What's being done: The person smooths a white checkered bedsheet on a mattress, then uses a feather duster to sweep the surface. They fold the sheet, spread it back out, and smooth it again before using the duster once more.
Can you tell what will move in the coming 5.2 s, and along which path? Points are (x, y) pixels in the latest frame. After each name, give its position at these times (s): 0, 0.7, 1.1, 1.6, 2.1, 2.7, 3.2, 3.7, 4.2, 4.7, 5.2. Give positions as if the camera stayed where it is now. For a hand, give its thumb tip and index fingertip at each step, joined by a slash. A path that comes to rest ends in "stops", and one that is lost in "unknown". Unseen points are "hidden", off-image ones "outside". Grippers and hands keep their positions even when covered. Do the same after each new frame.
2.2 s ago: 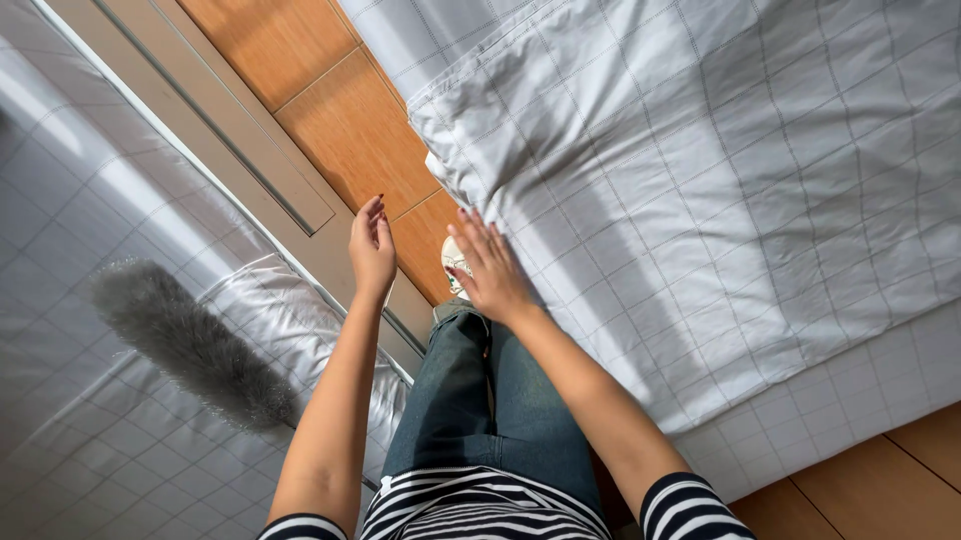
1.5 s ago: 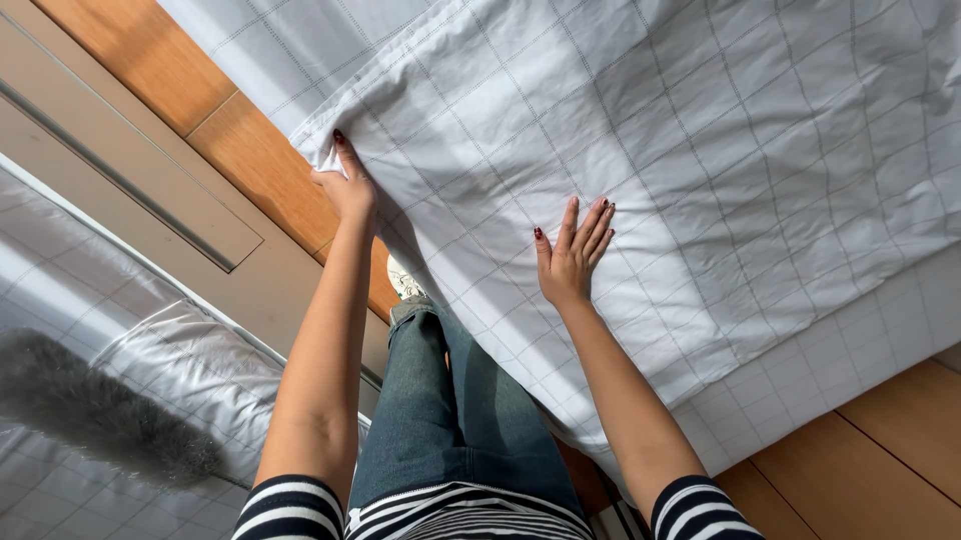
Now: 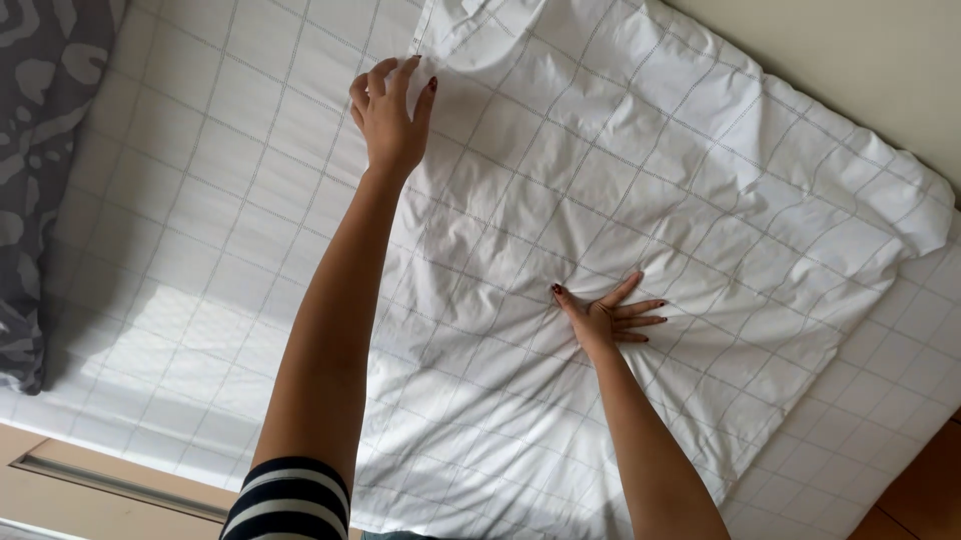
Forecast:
white checkered bedsheet: (593, 293) (605, 267) (606, 259) (606, 265) (580, 267) (595, 273) (548, 305) (559, 341) (578, 309) stops
left hand: (433, 92)/(417, 64) (541, 2)/outside outside outside (551, 197)/(538, 148) (552, 201)/(549, 153) unknown
right hand: (555, 289)/(647, 278) (557, 296)/(635, 291) (555, 294)/(634, 290) (553, 295)/(642, 287) (551, 292)/(640, 284) (715, 368)/(753, 361) (682, 520)/(711, 526) outside outside outside outside

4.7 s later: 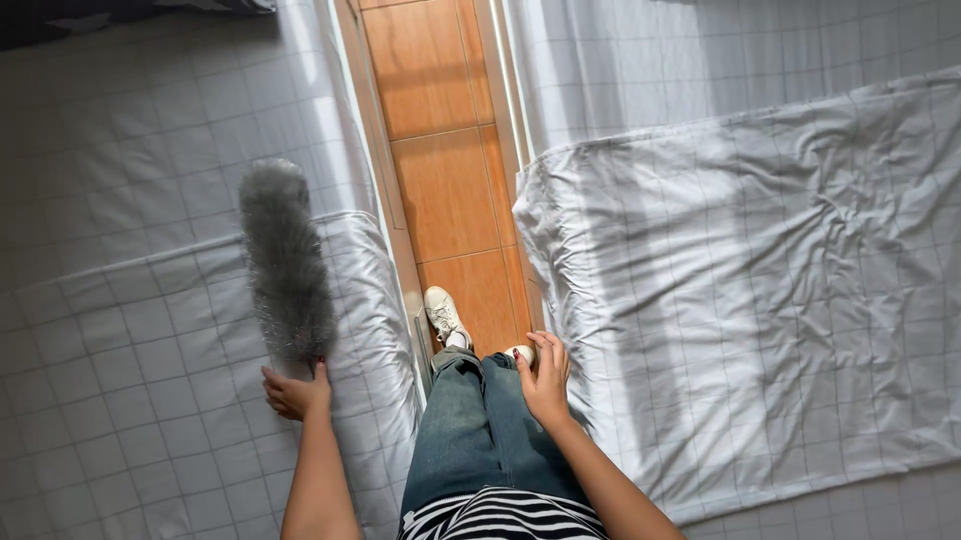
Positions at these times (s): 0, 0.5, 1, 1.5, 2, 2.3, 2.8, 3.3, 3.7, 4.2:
white checkered bedsheet: (811, 293) (811, 293) (811, 293) (811, 293) (811, 293) (776, 271) (784, 268) (793, 264) (787, 271) (777, 276)
gray feather duster: (296, 307) (317, 289) (446, 60) (685, 127) (741, 118) (725, 101) stops
left hand: (319, 360)/(260, 369) (351, 333)/(361, 335) (478, 150)/(486, 154) (545, 237)/(533, 227) (519, 262)/(512, 254) (542, 275)/(540, 263) (552, 273)/(550, 264) (489, 247)/(495, 244) (523, 223)/(529, 219) (583, 188)/(535, 182)
right hand: (520, 356)/(532, 335) (472, 359)/(472, 355) (479, 296)/(484, 282) (704, 267)/(701, 269) (729, 195)/(751, 167) (567, 251)/(557, 234) (546, 251)/(545, 227) (542, 242)/(545, 229) (536, 221)/(532, 198) (576, 226)/(619, 184)

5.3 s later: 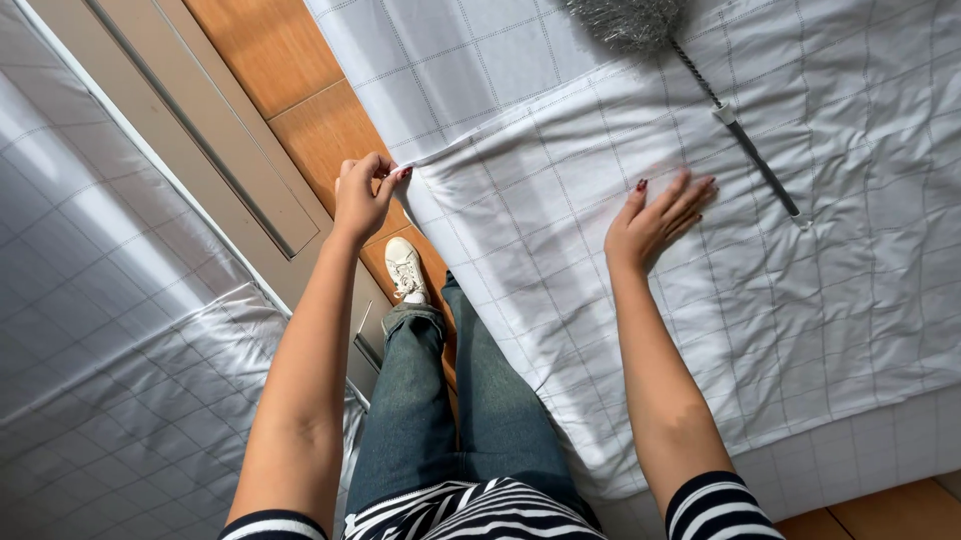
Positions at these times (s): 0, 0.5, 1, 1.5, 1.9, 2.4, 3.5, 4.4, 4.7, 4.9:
white checkered bedsheet: (766, 218) (736, 243) (731, 252) (783, 257) (762, 250) (789, 240) (774, 277) (808, 273) (793, 276) (795, 271)
gray feather duster: (646, 23) (646, 23) (646, 23) (646, 23) (640, 109) (661, 88) (833, 187) stops
left hand: (406, 178)/(393, 179) (356, 242)/(366, 238) (359, 257)/(371, 256) (455, 276)/(441, 256) (460, 271)/(436, 255) (445, 214)/(393, 197) (461, 261)/(454, 260) (477, 155)/(463, 131) (496, 218)/(497, 213) (526, 274)/(529, 257)
right hand: (625, 184)/(672, 163) (395, 196)/(395, 145) (438, 317)/(458, 280) (701, 168)/(746, 131) (652, 207)/(669, 192) (695, 262)/(694, 259) (584, 215)/(582, 179) (622, 276)/(616, 266) (595, 244)/(596, 246) (601, 248)/(601, 247)

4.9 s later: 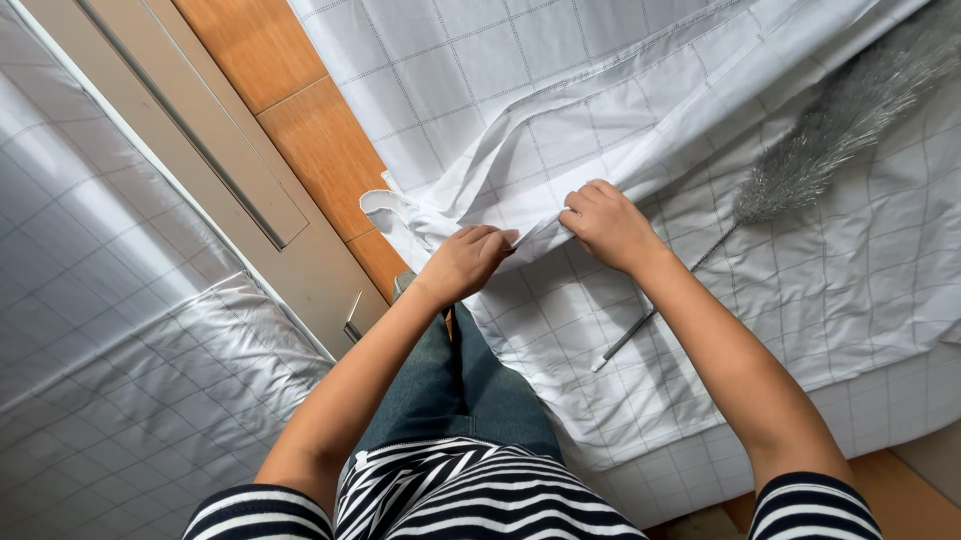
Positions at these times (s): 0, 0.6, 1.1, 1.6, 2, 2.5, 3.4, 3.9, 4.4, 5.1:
white checkered bedsheet: (758, 247) (764, 239) (762, 236) (724, 213) (704, 204) (695, 197) (719, 204) (716, 209) (724, 200) (706, 192)
left hand: (508, 248)/(510, 233) (447, 157)/(430, 143) (435, 155)/(409, 158) (384, 158)/(381, 142) (438, 218)/(430, 192) (425, 203)/(407, 193) (433, 180)/(425, 146) (420, 173)/(401, 166) (405, 164)/(383, 167) (404, 177)/(384, 170)
right hand: (576, 225)/(576, 223) (584, 240)/(579, 233) (567, 216)/(558, 207) (504, 157)/(498, 148) (496, 168)/(484, 168) (500, 149)/(483, 155) (499, 160)/(488, 158) (492, 152)/(486, 147) (606, 118)/(611, 102) (714, 57)/(737, 39)

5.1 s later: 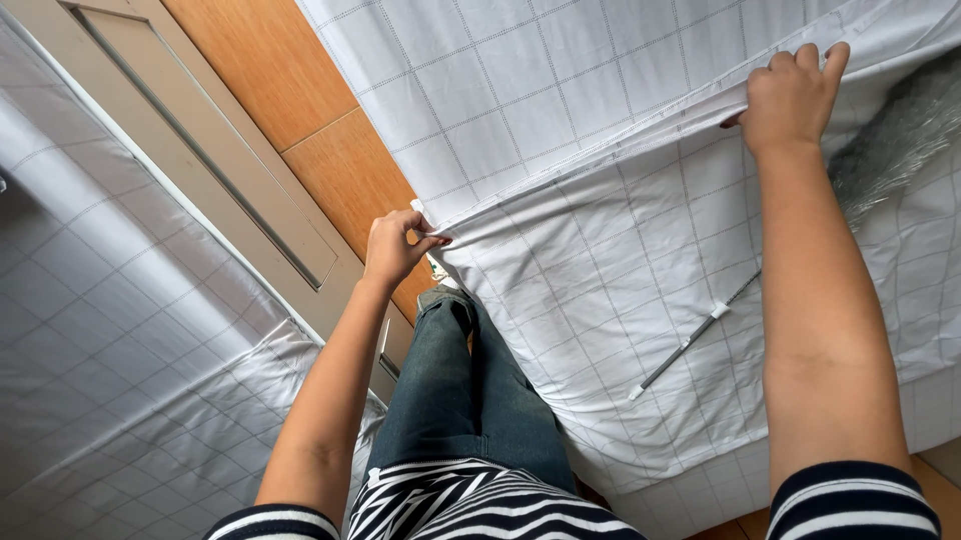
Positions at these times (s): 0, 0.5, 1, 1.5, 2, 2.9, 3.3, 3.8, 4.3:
white checkered bedsheet: (743, 255) (720, 247) (768, 230) (765, 229) (763, 277) (786, 268) (779, 270) (783, 274) (790, 267)
left hand: (447, 243)/(426, 236) (403, 213)/(396, 210) (443, 227)/(421, 223) (526, 223)/(517, 189) (693, 142)/(706, 116) (901, 38)/(865, 44) (908, 32)/(905, 23) (912, 52)/(930, 37) outside
right hand: (741, 115)/(764, 100) (759, 69)/(747, 61) (591, 193)/(598, 142) (624, 160)/(667, 120) (682, 170)/(769, 160) (651, 180)/(727, 179) stops

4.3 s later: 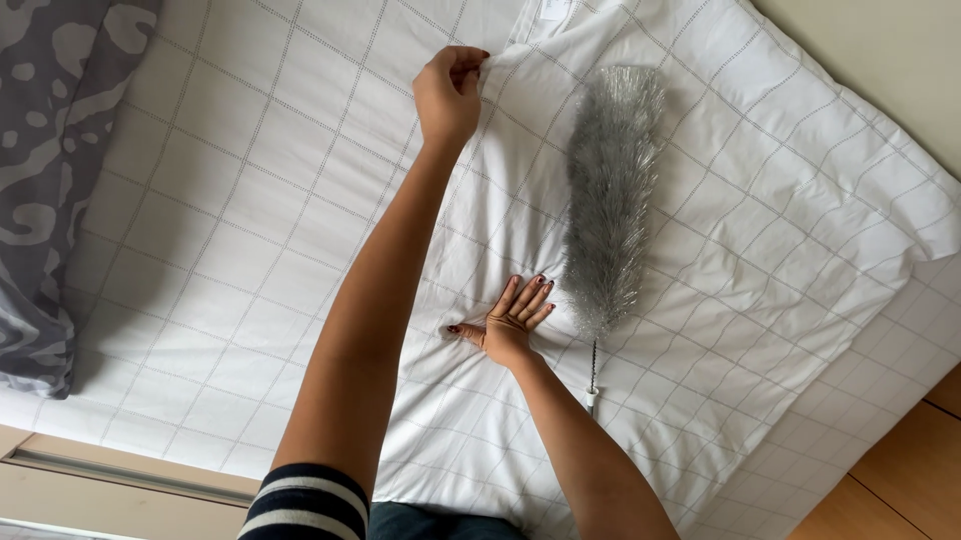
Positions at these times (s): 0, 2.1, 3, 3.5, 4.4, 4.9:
white checkered bedsheet: (646, 307) (625, 304) (605, 315) (618, 357) stops
gray feather duster: (605, 258) (605, 258) (605, 258) (591, 347) (449, 487) (668, 477)
left hand: (471, 72)/(483, 52) (438, 74)/(434, 96) (307, 442)/(297, 450) (332, 535)/outside (395, 539)/(401, 527) (486, 515)/(490, 508)
right hand: (454, 329)/(524, 277) (452, 322)/(518, 273) (572, 388)/(607, 378) (600, 471)/(600, 452) outside outside

